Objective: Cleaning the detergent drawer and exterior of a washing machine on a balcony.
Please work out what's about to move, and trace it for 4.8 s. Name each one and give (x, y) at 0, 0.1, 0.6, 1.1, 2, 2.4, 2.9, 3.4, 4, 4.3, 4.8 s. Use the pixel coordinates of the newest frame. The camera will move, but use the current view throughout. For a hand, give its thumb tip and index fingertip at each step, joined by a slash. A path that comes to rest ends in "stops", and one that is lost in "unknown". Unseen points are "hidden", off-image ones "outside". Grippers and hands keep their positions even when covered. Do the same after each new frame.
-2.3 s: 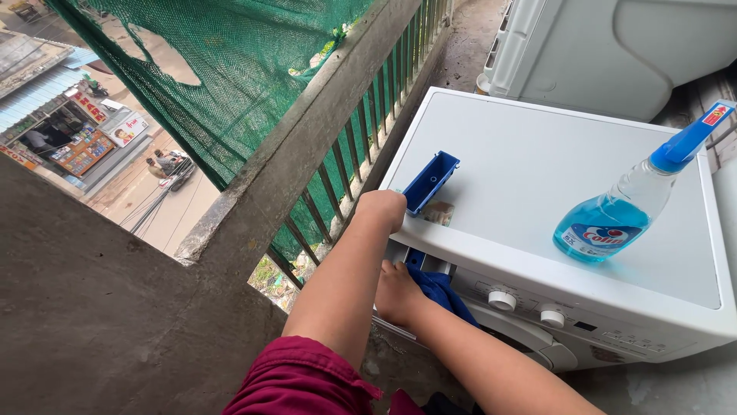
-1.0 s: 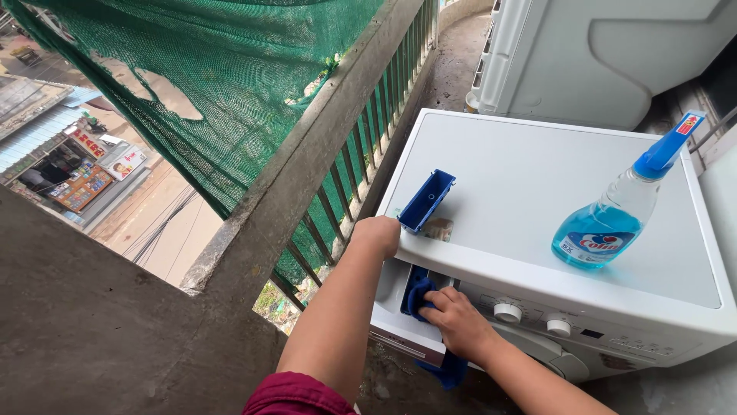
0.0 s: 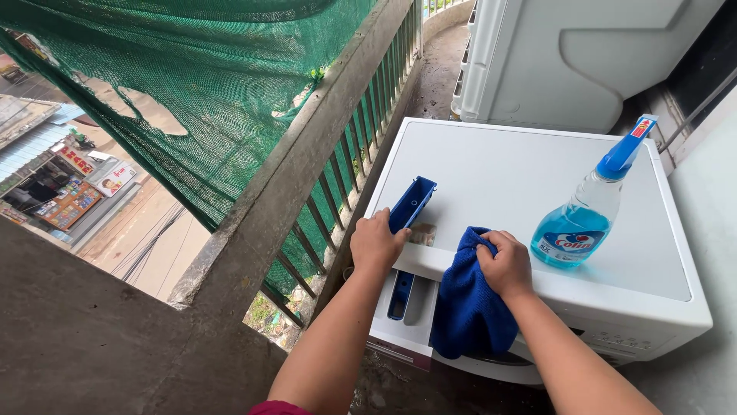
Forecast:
blue cleaning cloth: (470, 302) (470, 300) (470, 301) (470, 301) (470, 302) (469, 301) (469, 301) (469, 302) (469, 305) (448, 282) (405, 296)
blue plastic drawer insert: (411, 204) (414, 205) (378, 256) (376, 286) (383, 282) (384, 276) (382, 278) (383, 281) (379, 295) stops
left hand: (415, 235)/(381, 207) (406, 233)/(390, 222) (367, 285)/(349, 252) (374, 310)/(355, 296) (391, 302)/(368, 295) (393, 290)/(371, 287) (393, 299)/(373, 289) (394, 305)/(369, 284) (391, 281)/(390, 230) (381, 267)/(392, 235) (379, 280)/(393, 236)
right hand: (481, 244)/(483, 241) (481, 243)/(482, 239) (481, 243)/(481, 239) (481, 244)/(481, 239) (481, 243)/(481, 238) (481, 244)/(481, 239) (480, 244)/(480, 239) (480, 244)/(480, 239) (474, 247)/(475, 241) (439, 267)/(443, 246) (416, 292)/(404, 293)

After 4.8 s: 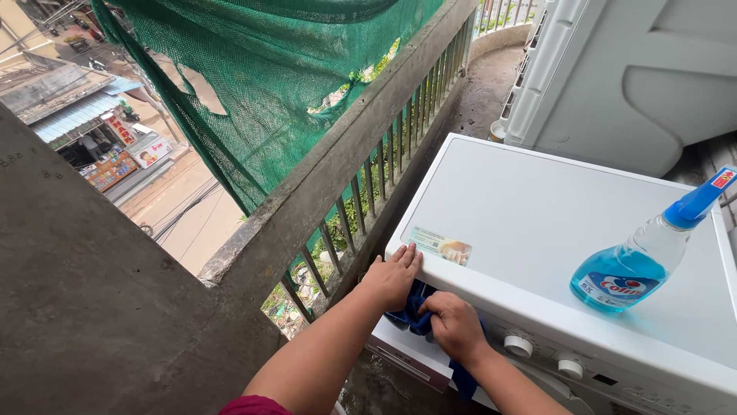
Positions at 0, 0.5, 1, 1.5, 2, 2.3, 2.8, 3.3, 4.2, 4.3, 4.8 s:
blue cleaning cloth: (426, 316) (441, 302) (428, 301) (454, 318) (503, 246) (426, 256) (469, 200) (419, 280) (474, 261) (450, 269) (405, 302)
blue plastic drawer insert: (400, 315) (400, 315) (400, 315) (402, 305) (405, 294) (402, 295) (402, 295) (402, 295) hidden hidden hidden
white detergent drawer: (412, 346) (412, 346) (412, 346) (412, 346) (412, 346) (412, 346) (412, 346) (412, 331) (434, 295) stops
left hand: (400, 295)/(419, 253) (426, 314)/(439, 277) (413, 285)/(414, 268) (423, 307)/(423, 301) (414, 322)/(410, 297) (410, 325)/(398, 259) (379, 337)/(395, 292) (366, 356)/(391, 285) (397, 259)/(424, 239) (396, 258)/(426, 241) (417, 249)/(410, 252)
right hand: (437, 314)/(425, 313) (449, 289)/(448, 264) (419, 339)/(441, 283) (451, 299)/(448, 292) (486, 265)/(508, 240) (425, 279)/(426, 255) (458, 214)/(461, 196) (437, 293)/(423, 279) (474, 278)/(473, 258) (451, 291)/(449, 270) (399, 326)/(390, 310)

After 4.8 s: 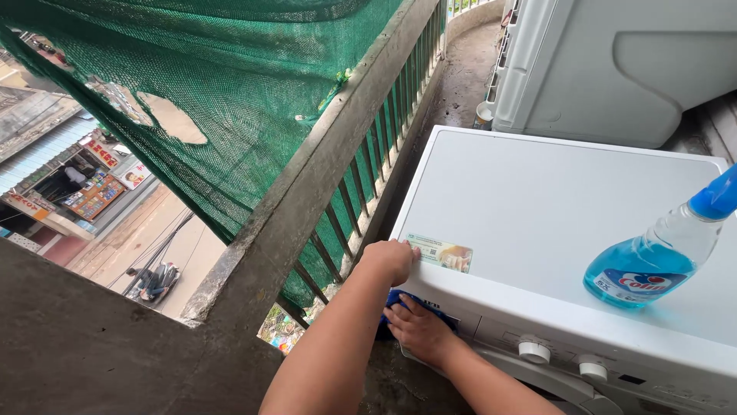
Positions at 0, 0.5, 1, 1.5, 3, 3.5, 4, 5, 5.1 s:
blue cleaning cloth: (405, 309) (411, 320) (428, 329) (409, 332) (430, 150) (566, 132) (422, 145) (527, 214) (544, 215)
right hand: (401, 334)/(390, 319) (415, 339)/(410, 321) (427, 340)/(429, 326) (418, 330)/(411, 311) (421, 159)/(427, 144) (541, 132)/(569, 123) (405, 155)/(421, 137) (529, 228)/(523, 219) (555, 233)/(546, 223)

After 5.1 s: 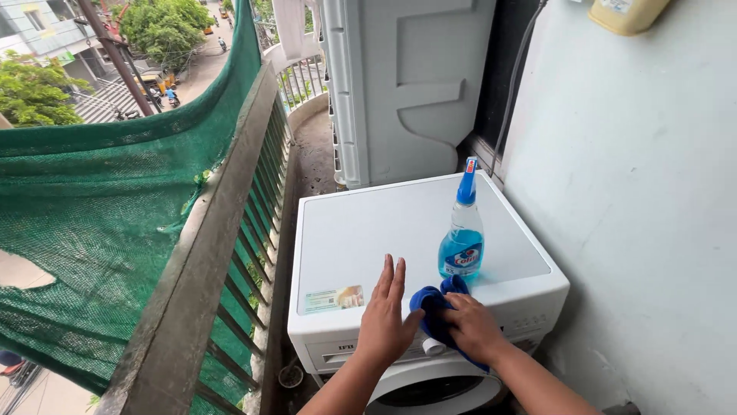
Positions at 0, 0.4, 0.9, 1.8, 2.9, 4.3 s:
blue cleaning cloth: (438, 309) (517, 269) (497, 254) (425, 248) (556, 314) (631, 355)
spray bottle of blue cleaner: (462, 242) (462, 242) (476, 294) (342, 239) (341, 261) (341, 261)
left hand: (420, 315)/(399, 258) (452, 281)/(409, 221) (483, 318)/(451, 292) (346, 245)/(312, 240) (326, 374)/(267, 343) (335, 408)/(301, 368)
right hand: (453, 329)/(442, 317) (520, 281)/(514, 266) (490, 272)/(491, 254) (414, 268)/(417, 246) (538, 336)/(544, 309) (605, 368)/(620, 342)

